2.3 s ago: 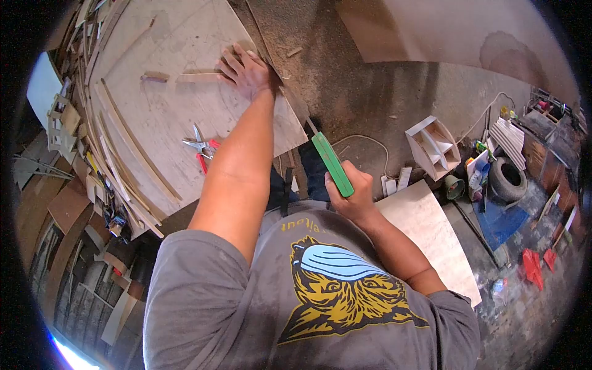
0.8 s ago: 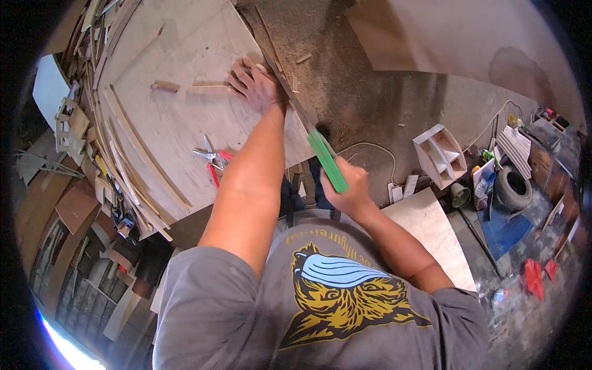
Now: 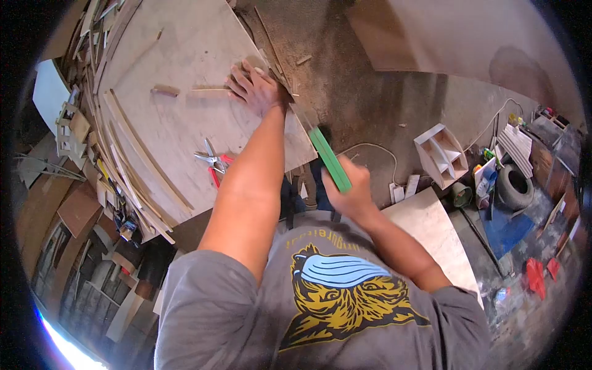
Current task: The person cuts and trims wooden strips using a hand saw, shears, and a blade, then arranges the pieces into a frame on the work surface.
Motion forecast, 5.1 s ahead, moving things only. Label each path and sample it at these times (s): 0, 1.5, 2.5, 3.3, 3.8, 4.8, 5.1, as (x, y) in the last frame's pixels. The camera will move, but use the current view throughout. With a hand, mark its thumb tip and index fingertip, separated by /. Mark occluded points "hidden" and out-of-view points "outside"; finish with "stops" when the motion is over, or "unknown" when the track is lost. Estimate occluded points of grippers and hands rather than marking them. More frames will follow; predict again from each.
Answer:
hand saw with green handle: (302, 115) (296, 103) (284, 88) (295, 104) (333, 123) (222, 103) (223, 102)
short wooden strip with mitred ends: (235, 91) (233, 88) (231, 91) (231, 93) (231, 92) (156, 182) (158, 212)
left hand: (260, 69)/(244, 59) (256, 66)/(239, 57) (256, 68)/(239, 60) (254, 65)/(237, 57) (259, 63)/(239, 56) (158, 174)/(157, 170) (146, 201)/(157, 198)
right hand: (325, 170)/(330, 169) (321, 160)/(327, 155) (315, 145)/(318, 142) (320, 161)/(327, 158) (342, 173)/(349, 173) (251, 165)/(249, 156) (211, 189)/(217, 166)

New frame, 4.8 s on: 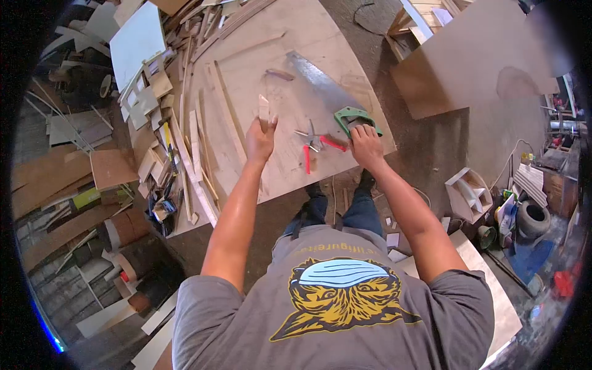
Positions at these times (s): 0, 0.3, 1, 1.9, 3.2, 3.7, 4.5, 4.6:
short wooden strip with mitred ends: (264, 129) (251, 161) (254, 164) (395, 154) (447, 146) (297, 148) (241, 138) (243, 139)
red-handled shears: (314, 142) (314, 142) (321, 136) (421, 151) (455, 156) (326, 125) (292, 134) (292, 134)
small brown blade tool: (280, 74) (280, 74) (280, 74) (280, 74) (280, 74) (280, 74) (276, 81) (270, 84)
left hand: (275, 119)/(268, 121) (250, 139)/(255, 148) (249, 140)/(255, 142) (415, 135)/(408, 138) (460, 140)/(451, 143) (299, 120)/(298, 126) (236, 125)/(244, 134) (237, 125)/(247, 134)
right hand: (353, 140)/(354, 131) (307, 161)/(324, 135) (316, 155)/(318, 145) (417, 166)/(439, 158) (456, 165)/(460, 162) (329, 140)/(342, 122) (278, 84)/(281, 77) (274, 90)/(278, 86)

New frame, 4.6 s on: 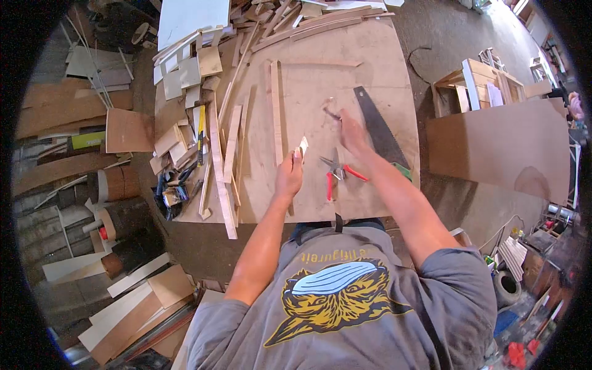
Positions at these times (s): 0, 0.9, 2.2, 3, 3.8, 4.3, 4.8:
short wooden strip with mitred ends: (297, 166) (378, 216) (386, 237) (371, 256) (344, 271) (345, 278) (381, 281)
small brown blade tool: (333, 114) (405, 209) (421, 210) (420, 220) (397, 248) (398, 258) (432, 260)
left hand: (297, 152)/(300, 161) (380, 213)/(371, 216) (393, 231)/(381, 239) (381, 247)/(373, 258) (346, 275)/(338, 278) (347, 281)/(336, 284) (382, 283)/(368, 286)
right hand: (336, 124)/(341, 120) (415, 214)/(418, 211) (427, 219)/(429, 217) (423, 234)/(422, 231) (400, 259)/(404, 257) (399, 270)/(404, 269) (428, 273)/(433, 266)

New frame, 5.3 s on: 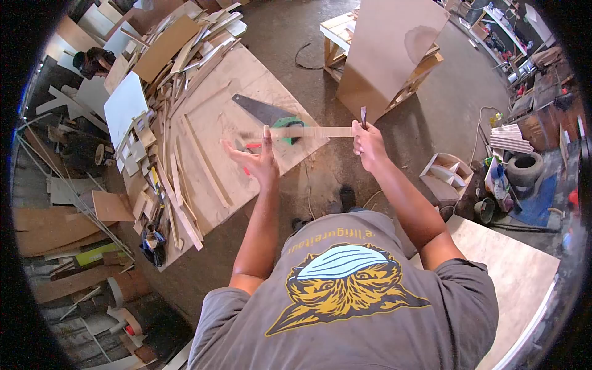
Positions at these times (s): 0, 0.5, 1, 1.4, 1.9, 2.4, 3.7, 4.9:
short wooden strip with mitred ends: (311, 132) (286, 129) (291, 157) (290, 144) (293, 141) (284, 154) (236, 165) (251, 176)
small brown blade tool: (364, 117) (322, 116) (297, 115) (299, 117) (310, 111) (301, 114) (270, 140) (276, 150)
left hand: (263, 131)/(237, 135) (274, 118)/(289, 117) (296, 128)/(302, 133) (300, 130)/(300, 130) (304, 135)/(304, 139) (296, 150)/(295, 153) (208, 185)/(209, 180) (250, 195)/(240, 184)
right hand: (354, 121)/(359, 132) (329, 120)/(329, 115) (307, 118)/(296, 105) (306, 126)/(296, 115) (313, 120)/(307, 108) (299, 121)/(301, 109) (265, 139)/(270, 146) (273, 154)/(283, 155)

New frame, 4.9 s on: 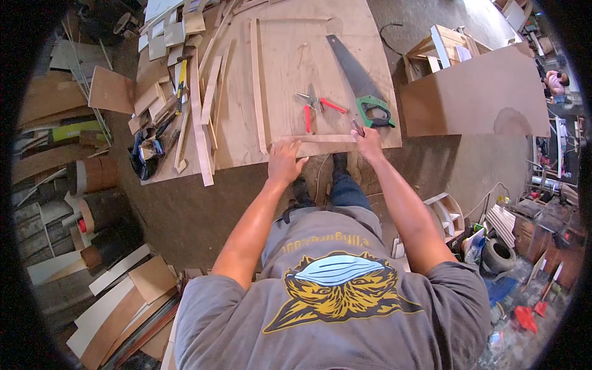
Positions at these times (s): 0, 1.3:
short wooden strip with mitred ends: (316, 139) (329, 135)
small brown blade tool: (357, 129) (372, 119)
left hand: (306, 160)/(299, 141) (311, 125)/(304, 120)
right hand: (352, 131)/(360, 137) (368, 132)/(372, 118)

